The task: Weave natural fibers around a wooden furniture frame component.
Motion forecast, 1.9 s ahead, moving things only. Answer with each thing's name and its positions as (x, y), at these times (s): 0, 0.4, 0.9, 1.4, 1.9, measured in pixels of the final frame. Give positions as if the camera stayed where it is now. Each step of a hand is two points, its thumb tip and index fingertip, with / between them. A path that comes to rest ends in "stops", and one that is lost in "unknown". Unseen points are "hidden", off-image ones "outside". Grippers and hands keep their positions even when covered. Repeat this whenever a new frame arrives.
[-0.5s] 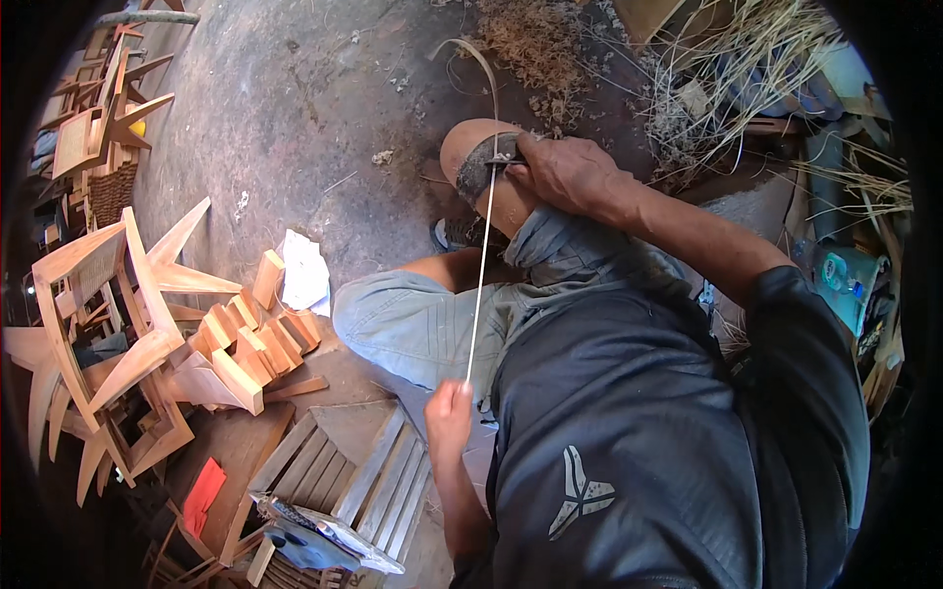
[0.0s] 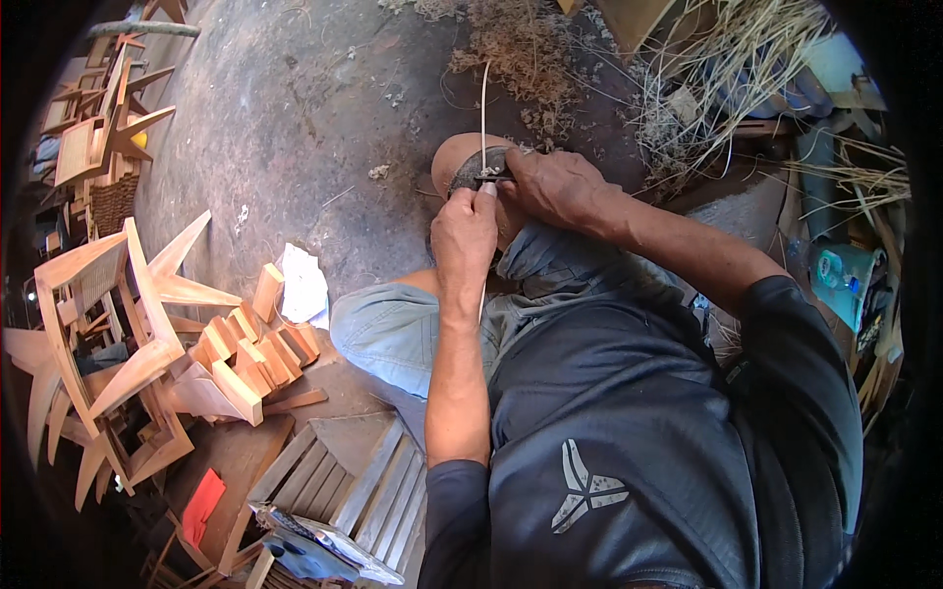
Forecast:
thin pale rattan strip: (483, 159) (492, 244) (496, 217) (491, 172) (491, 205)
small metal knife: (498, 177) (511, 164) (513, 153) (505, 179) (509, 156)
left hand: (485, 193)/(477, 215) (480, 341)/(476, 359) (490, 260)/(486, 271) (493, 206)/(491, 224) (492, 226)/(495, 244)
right hand: (511, 183)/(527, 169) (522, 168)/(536, 157) (521, 162)/(538, 150) (515, 180)/(533, 166) (519, 163)/(535, 151)

